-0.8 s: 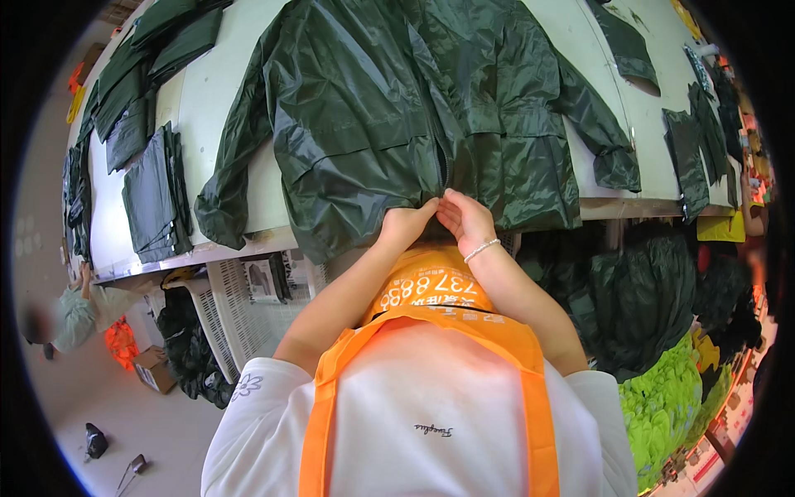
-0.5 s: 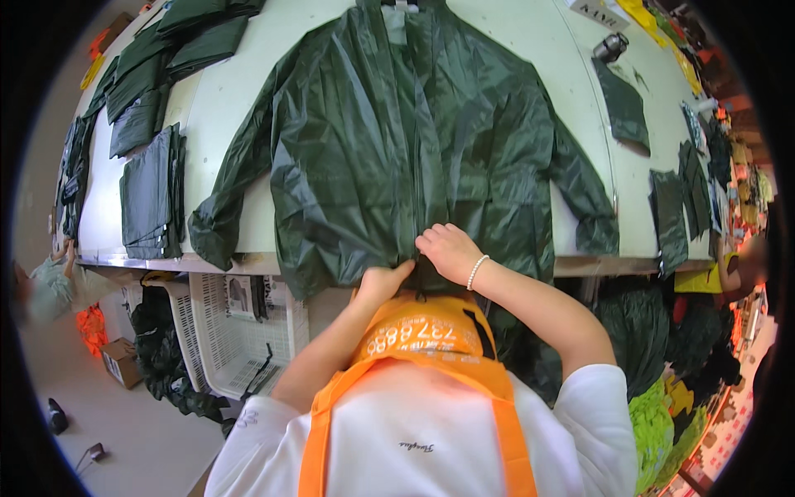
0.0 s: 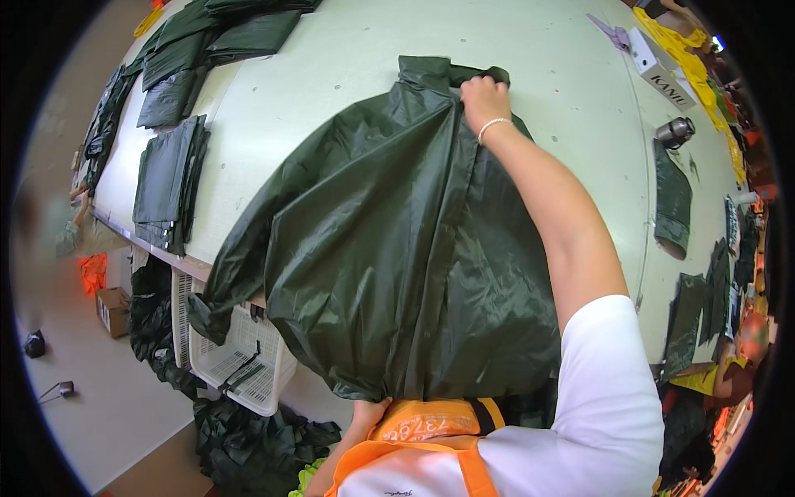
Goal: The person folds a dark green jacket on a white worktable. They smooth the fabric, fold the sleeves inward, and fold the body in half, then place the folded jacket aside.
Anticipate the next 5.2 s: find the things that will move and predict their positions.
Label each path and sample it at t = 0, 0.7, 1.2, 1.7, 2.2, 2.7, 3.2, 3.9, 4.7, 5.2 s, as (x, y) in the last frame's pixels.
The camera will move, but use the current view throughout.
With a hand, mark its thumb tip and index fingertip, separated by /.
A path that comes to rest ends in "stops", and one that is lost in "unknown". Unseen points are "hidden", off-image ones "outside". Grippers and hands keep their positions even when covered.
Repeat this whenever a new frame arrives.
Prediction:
dark green rain jacket: (416, 236) (430, 201) (429, 180) (423, 194) (428, 208) (447, 220) (449, 235) (443, 173) (433, 183) (428, 209)
left hand: (391, 395)/(372, 378) (434, 122)/(412, 123) (443, 119)/(430, 126) (445, 113)/(433, 123) (415, 227)/(396, 228) (399, 218)/(403, 225) (314, 263)/(305, 227) (416, 213)/(395, 210) (417, 193)/(415, 204) (402, 342)/(389, 352)
right hand: (465, 101)/(466, 102) (451, 122)/(455, 123) (446, 126)/(448, 125) (444, 124)/(447, 121) (427, 235)/(433, 232) (406, 235)/(413, 235) (505, 323)/(538, 309) (447, 231)/(458, 229) (420, 217)/(427, 218) (414, 339)/(425, 334)

